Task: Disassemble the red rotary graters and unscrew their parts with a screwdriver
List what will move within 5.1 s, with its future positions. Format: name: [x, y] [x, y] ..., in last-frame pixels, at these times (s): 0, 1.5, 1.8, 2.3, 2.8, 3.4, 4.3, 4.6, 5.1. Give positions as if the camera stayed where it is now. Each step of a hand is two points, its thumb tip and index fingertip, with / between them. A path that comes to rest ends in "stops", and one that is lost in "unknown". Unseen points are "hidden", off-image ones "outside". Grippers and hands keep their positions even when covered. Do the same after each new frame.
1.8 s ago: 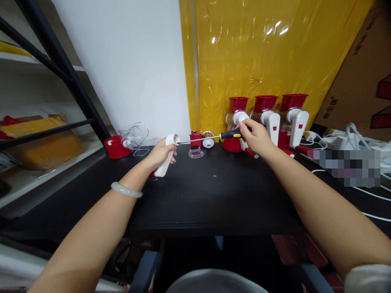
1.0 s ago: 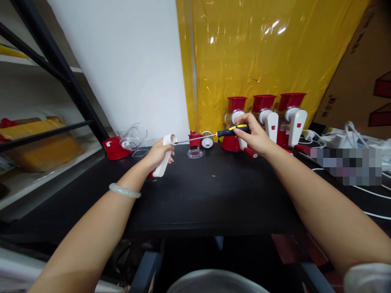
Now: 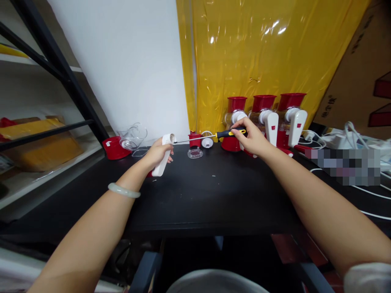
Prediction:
right hand: [231, 131]/[234, 129] [232, 129]/[237, 124] [233, 130]/[239, 122] [234, 126]/[237, 128] [233, 130]/[237, 120] [235, 123]/[240, 133] [236, 124]/[236, 129] [231, 129]/[234, 124] [233, 130]/[239, 120]

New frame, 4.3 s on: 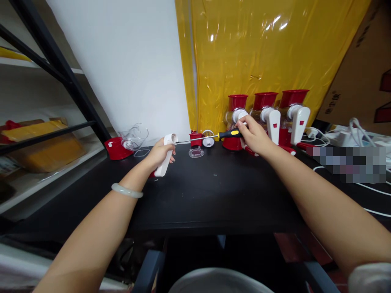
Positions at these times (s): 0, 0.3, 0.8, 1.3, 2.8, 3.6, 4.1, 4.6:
right hand: [237, 122]/[238, 127] [232, 128]/[235, 123] [235, 128]/[240, 118] [236, 124]/[238, 123] [233, 129]/[240, 118] [238, 125]/[240, 122] [234, 125]/[239, 123] [233, 131]/[241, 120]

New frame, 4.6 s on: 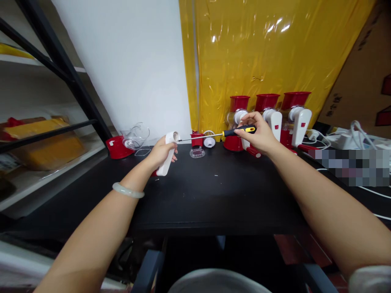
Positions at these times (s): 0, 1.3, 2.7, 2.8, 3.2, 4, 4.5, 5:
white crank handle with red grip: [167, 155] [170, 156] [170, 153] [171, 154] [174, 154] stops
black and yellow screwdriver: [222, 133] [220, 131] [222, 130] [223, 131] [228, 130] [229, 136] stops
right hand: [235, 132]/[243, 121] [249, 115]/[244, 120] [248, 115]/[247, 123] [247, 115]/[247, 123] [252, 117]/[254, 120] [253, 122]/[250, 131] [259, 119]/[251, 129] [255, 123]/[255, 124]

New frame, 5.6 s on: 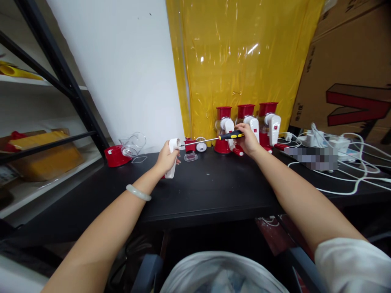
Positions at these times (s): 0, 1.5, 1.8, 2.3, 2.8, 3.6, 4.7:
right hand: [238, 125]/[237, 128] [235, 127]/[236, 131] [239, 124]/[237, 131] [235, 127]/[236, 131] [235, 128]/[237, 131] [235, 126]/[233, 135] [235, 127]/[235, 131]

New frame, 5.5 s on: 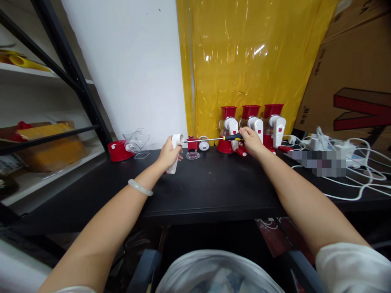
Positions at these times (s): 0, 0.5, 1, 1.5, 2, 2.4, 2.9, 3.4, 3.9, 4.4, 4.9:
white crank handle with red grip: [175, 155] [175, 155] [175, 155] [175, 155] [175, 155] [175, 155] [177, 155] [179, 156] [192, 162] [197, 165] [176, 151]
black and yellow screwdriver: [222, 138] [224, 138] [223, 138] [224, 137] [224, 137] [225, 137] [227, 141] [227, 142] [228, 145] [226, 147] [227, 131]
left hand: [182, 148]/[179, 141] [181, 148]/[180, 141] [181, 149]/[181, 141] [181, 148]/[180, 141] [181, 148]/[180, 141] [182, 149]/[180, 141] [191, 155]/[185, 142] [191, 157]/[188, 146] [203, 169]/[208, 157] [204, 171]/[212, 162] [184, 144]/[180, 138]
right hand: [238, 128]/[240, 135] [239, 127]/[241, 134] [239, 126]/[241, 134] [240, 127]/[241, 133] [239, 126]/[241, 134] [241, 126]/[242, 132] [244, 129]/[245, 133] [242, 130]/[243, 133] [243, 132]/[244, 136] [240, 133]/[242, 138] [251, 124]/[249, 129]

